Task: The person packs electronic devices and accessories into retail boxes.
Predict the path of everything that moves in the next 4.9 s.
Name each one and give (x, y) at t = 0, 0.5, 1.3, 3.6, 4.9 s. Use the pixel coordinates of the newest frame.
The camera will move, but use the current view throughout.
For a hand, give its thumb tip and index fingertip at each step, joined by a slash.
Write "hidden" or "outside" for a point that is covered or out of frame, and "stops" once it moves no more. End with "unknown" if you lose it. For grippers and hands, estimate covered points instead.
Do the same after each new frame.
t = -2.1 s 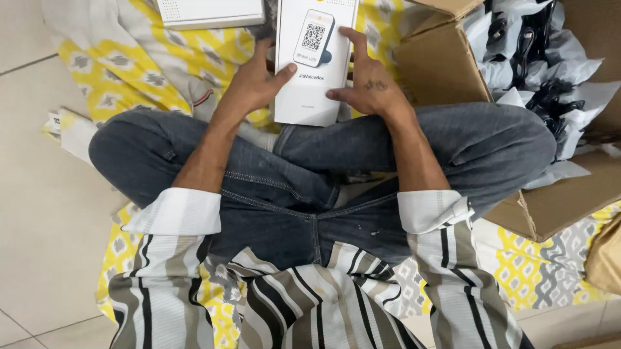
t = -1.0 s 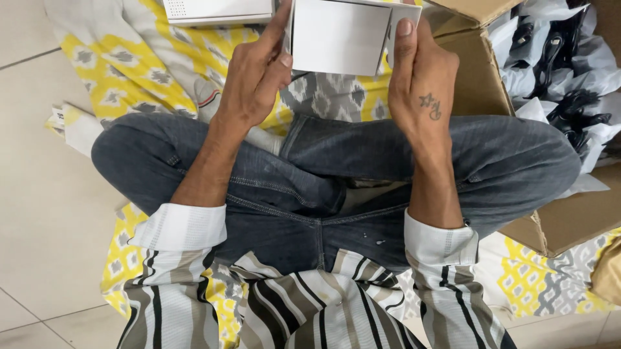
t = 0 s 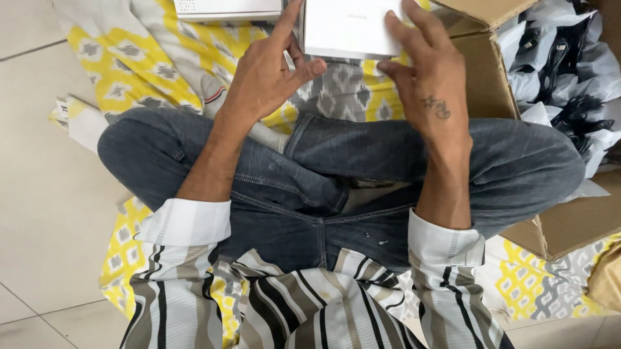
white JioVoiceBox retail box: (349, 27) (353, 44) (9, 4) hidden hidden
left hand: (328, 68)/outside (315, 65)/(306, 4) (15, 58)/(7, 36) unknown
right hand: (379, 64)/(393, 15) (413, 21)/(412, 14) (57, 24)/outside outside (321, 15)/outside

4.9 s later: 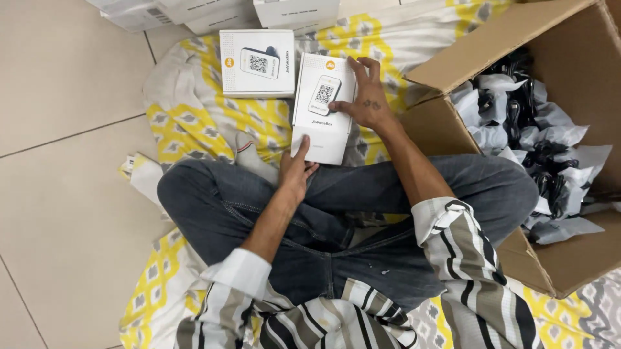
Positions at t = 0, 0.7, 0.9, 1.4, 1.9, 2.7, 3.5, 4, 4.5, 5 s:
white JioVoiceBox retail box: (323, 105) (325, 100) (323, 102) (332, 121) stops
white cardboard insert: hidden hidden hidden (332, 121) (315, 123) (318, 126) (382, 97) (380, 119) stops
black cable in translucent wrapper: hidden hidden hidden hidden hidden hidden (341, 122) (301, 133) (289, 140) (376, 141)
left hand: (306, 141)/(308, 147) (338, 161)/(332, 138) (346, 158)/(332, 128) (339, 166)/(328, 152) (288, 140)/(287, 137) (283, 140)/(280, 134) (335, 132)/(331, 107) (299, 129)/(290, 121) (277, 145)/(273, 138) (375, 150)/(367, 128)
right hand: (331, 111)/(353, 61) (348, 137)/(338, 133) (349, 114)/(344, 109) (347, 88)/(354, 74) (328, 140)/(327, 101) (336, 148)/(336, 110) (375, 128)/(411, 96) (330, 142)/(328, 137) (325, 146)/(325, 136) (370, 146)/(365, 132)

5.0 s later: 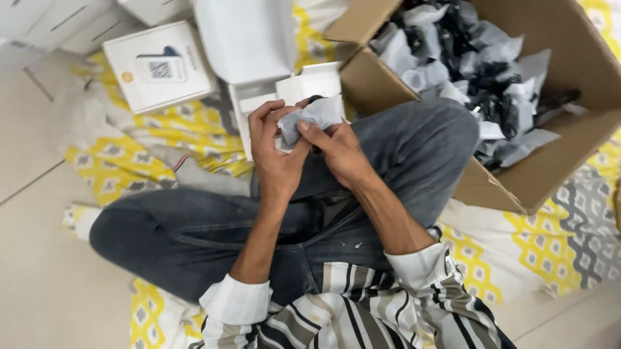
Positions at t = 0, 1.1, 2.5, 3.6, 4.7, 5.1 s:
white JioVoiceBox retail box: (260, 105) (260, 105) (260, 105) (260, 105) (264, 117) (267, 119)
white cardboard insert: (312, 83) (322, 102) hidden (296, 167) (271, 130) (274, 135)
left hand: (311, 128)/(293, 108) (265, 140)/(250, 124) (326, 74)/(315, 64) (275, 169)/(251, 149) (229, 142)/(226, 108) (239, 113)/(246, 107)
right hand: (306, 125)/(300, 109) (344, 125)/(332, 63) (340, 80)/(349, 65) (316, 172)/(302, 122) (265, 120)/(248, 106) (269, 125)/(254, 112)

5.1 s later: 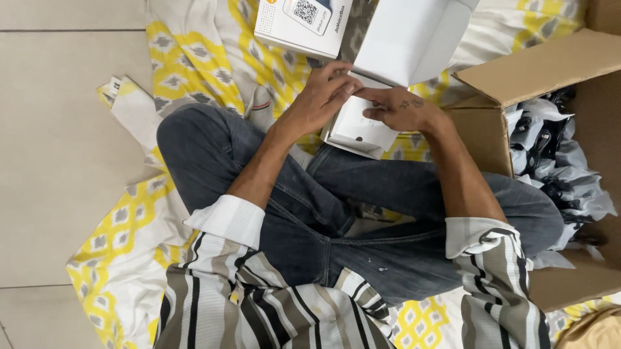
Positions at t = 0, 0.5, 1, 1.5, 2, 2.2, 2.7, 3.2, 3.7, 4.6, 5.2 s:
white JioVoiceBox retail box: (365, 109) (369, 106) (378, 103) (377, 92) (373, 104) (370, 107) (367, 107) (365, 109) (367, 105) (364, 103) (348, 91)
white cardboard insert: (361, 126) (365, 124) (372, 120) (374, 130) (370, 127) (364, 132) (363, 131) (362, 125) (364, 129) (369, 96) (352, 106)
left hand: (351, 90)/(357, 88) (351, 102)/(347, 88) (361, 131)/(365, 73) (353, 129)/(350, 112) (339, 156)/(348, 133) (335, 162)/(344, 137) (338, 142)/(342, 114) (349, 125)/(346, 87) (347, 138)/(343, 106) (355, 90)/(336, 76) (342, 98)/(328, 74)
right hand: (365, 115)/(354, 94) (399, 135)/(418, 124) (387, 127)/(411, 100) (391, 142)/(402, 124) (394, 165)/(394, 143) (388, 166)/(384, 145) (392, 144)/(387, 119) (388, 131)/(388, 112) (379, 155)/(391, 131) (391, 100)/(406, 99) (365, 107)/(396, 75)

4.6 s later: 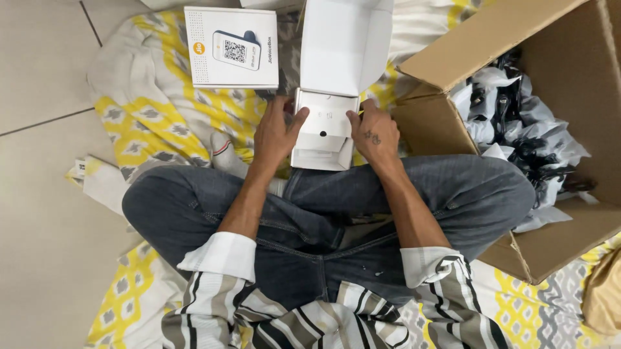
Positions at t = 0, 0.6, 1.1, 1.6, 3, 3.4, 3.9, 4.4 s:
white JioVoiceBox retail box: (325, 121) (305, 113) (306, 93) (308, 118) (318, 117) (317, 119) (328, 131) (337, 113)
white cardboard insert: (324, 118) (312, 129) (315, 124) hidden hidden hidden hidden hidden
left hand: (310, 113)/(289, 102) (300, 123)/(281, 102) (280, 69)/(264, 47) unknown
right hand: (350, 114)/(365, 110) (327, 124)/(351, 88) (337, 66)/(341, 54) (333, 126)/(346, 80) (358, 131)/(354, 89) (358, 109)/(355, 92) (350, 113)/(358, 114) (365, 86)/(368, 95)

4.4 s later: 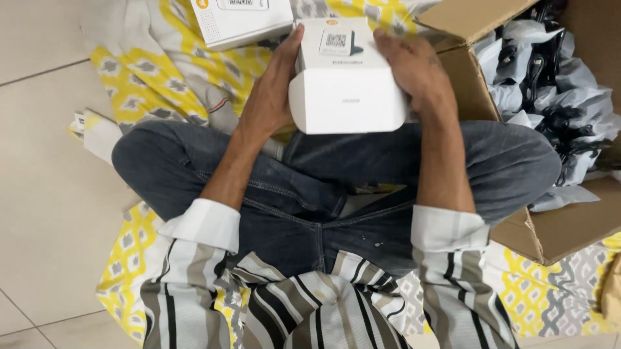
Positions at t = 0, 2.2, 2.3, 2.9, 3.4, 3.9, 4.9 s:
white JioVoiceBox retail box: (343, 73) (335, 96) (345, 100) (337, 79) (288, 57) (100, 33) hidden
left hand: (311, 91)/(299, 33) (299, 101)/(292, 64) (293, 110)/(298, 61) (321, 72)/(301, 59) (250, 89)/(230, 49) (142, 171)/(114, 161) (143, 165)/(133, 159)

